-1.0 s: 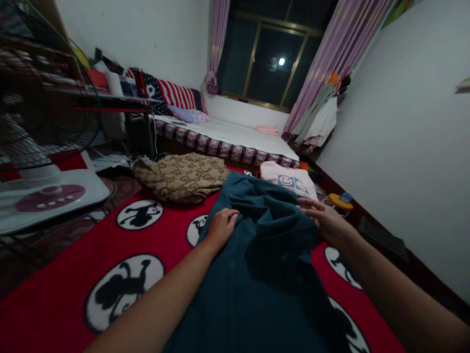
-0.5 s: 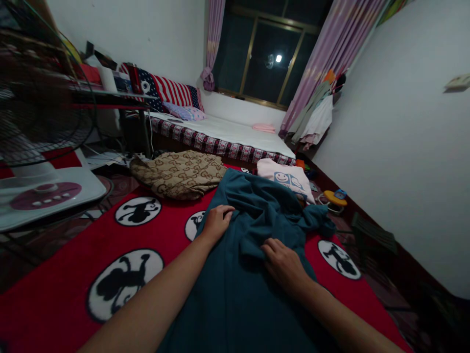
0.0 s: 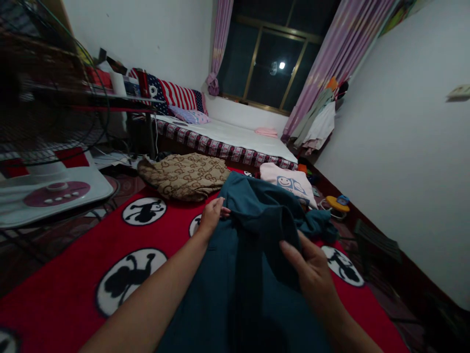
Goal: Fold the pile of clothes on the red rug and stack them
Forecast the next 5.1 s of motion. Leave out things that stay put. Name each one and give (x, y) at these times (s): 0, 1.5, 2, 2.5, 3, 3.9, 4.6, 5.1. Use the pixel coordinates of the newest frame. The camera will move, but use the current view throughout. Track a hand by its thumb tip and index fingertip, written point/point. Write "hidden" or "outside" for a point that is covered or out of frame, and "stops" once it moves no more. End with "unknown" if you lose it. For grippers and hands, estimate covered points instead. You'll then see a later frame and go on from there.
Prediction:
dark teal coat: (250, 270) (249, 245) (246, 244) (244, 260) (246, 278) (248, 258) (246, 266) (255, 281)
left hand: (223, 197)/(226, 200) (229, 216)/(233, 209) (229, 215)/(235, 209) (226, 217)/(228, 205) (237, 224)/(239, 205) (239, 216)/(237, 203) (235, 216)/(231, 203) (249, 223)/(247, 210)
right hand: (281, 243)/(271, 233) (244, 179)/(247, 174) (245, 183)/(248, 174) (229, 197)/(231, 187) (244, 293)/(238, 258) (232, 199)/(231, 186) (237, 197)/(237, 189) (310, 223)/(305, 211)

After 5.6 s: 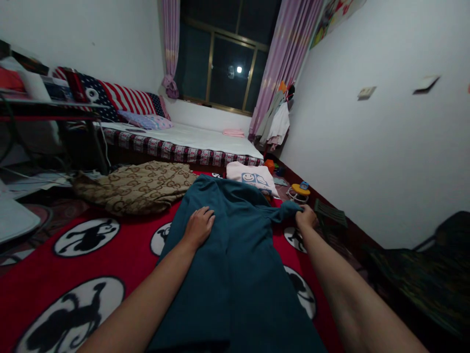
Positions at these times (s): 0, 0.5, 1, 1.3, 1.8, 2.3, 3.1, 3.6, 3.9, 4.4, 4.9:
dark teal coat: (228, 263) (226, 292) (218, 287) (220, 289) (222, 289) (219, 290) (203, 291) (205, 276) (208, 266) (207, 260) (204, 265)
left hand: (213, 217)/(216, 213) (205, 254)/(215, 251) (190, 222)/(195, 214) (195, 194)/(191, 198) (207, 197)/(209, 190) (216, 199)/(223, 198) (244, 251)/(251, 238) (232, 261)/(237, 239) (231, 261)/(237, 240) (186, 218)/(186, 207) (176, 204)/(172, 205)
right hand: (299, 212)/(294, 205) (269, 247)/(262, 237) (284, 301)/(282, 275) (287, 302)/(289, 301) (301, 348)/(289, 301) (288, 340)/(279, 288) outside (254, 260)/(247, 250) (257, 208)/(253, 203) (231, 226)/(229, 213) (226, 233)/(223, 226)

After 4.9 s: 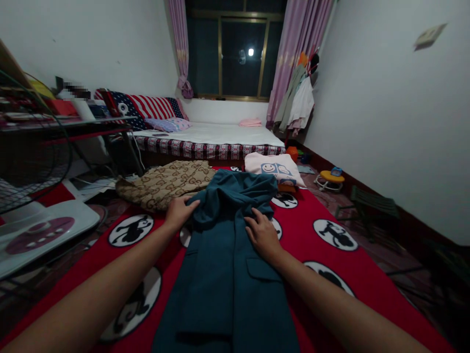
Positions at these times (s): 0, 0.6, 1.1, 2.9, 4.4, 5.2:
dark teal coat: (229, 257) (230, 258) (231, 254) (232, 239) (230, 254) (230, 286)
left hand: (198, 199)/(195, 200) (136, 227)/(138, 232) (224, 200)/(224, 193) (205, 196)/(202, 196) (237, 211)/(238, 209) (242, 276)/(251, 263)
right hand: (248, 227)/(245, 219) (250, 226)/(250, 224) (251, 226)/(249, 225) (257, 170)/(257, 168) (264, 230)/(264, 225) (266, 301)/(260, 273)

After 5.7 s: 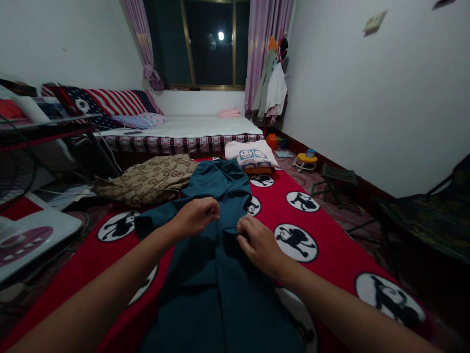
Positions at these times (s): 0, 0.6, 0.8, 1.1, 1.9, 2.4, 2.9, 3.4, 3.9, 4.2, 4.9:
dark teal coat: (217, 250) (219, 236) (216, 229) (215, 227) (218, 236) (218, 242) (214, 259) (218, 236) (224, 220) (220, 224) (218, 251)
left hand: (217, 218)/(218, 219) (237, 239)/(240, 235) (249, 257)/(250, 245) (244, 272)/(242, 268) (147, 210)/(156, 202) (152, 222)/(165, 215) (197, 245)/(209, 223) (213, 206)/(210, 198) (220, 213)/(224, 205) (197, 208)/(199, 200) (199, 245)/(192, 222)
right hand: (242, 236)/(240, 236) (247, 200)/(248, 204) (246, 181)/(250, 180) (243, 170)/(246, 173) (227, 200)/(228, 189) (224, 209)/(224, 197) (235, 200)/(233, 201) (238, 186)/(235, 186) (229, 170)/(228, 165) (227, 166)/(229, 158) (236, 248)/(240, 216)

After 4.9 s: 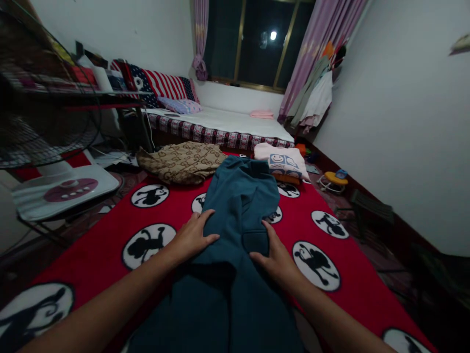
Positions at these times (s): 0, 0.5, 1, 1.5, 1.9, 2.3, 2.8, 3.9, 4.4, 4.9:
dark teal coat: (234, 247) (238, 249) (240, 232) (238, 254) (236, 251) (240, 257) (242, 221) (239, 215) (238, 219) (241, 220)
left hand: (216, 235)/(213, 211) (208, 270)/(215, 240) (231, 214)/(236, 200) (186, 248)/(209, 242) (186, 293)/(219, 280) (203, 326)/(198, 318) (217, 209)/(211, 206) (239, 192)/(241, 186) (231, 183)/(236, 179) (242, 192)/(241, 185)
right hand: (252, 251)/(262, 219) (276, 275)/(264, 244) (269, 202)/(266, 189) (286, 254)/(268, 236) (267, 300)/(243, 287) (260, 282)/(255, 277) (270, 213)/(278, 204) (244, 186)/(248, 188) (243, 189)/(236, 184) (247, 193)/(247, 184)

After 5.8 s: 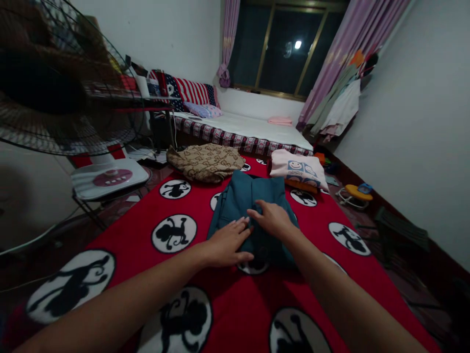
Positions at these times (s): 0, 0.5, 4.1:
dark teal coat: (255, 218) (262, 215) (280, 231)
left hand: (252, 253)/(254, 230) (226, 244)/(229, 231) (263, 191)/(257, 179)
right hand: (249, 210)/(256, 208) (214, 206)/(237, 197) unknown

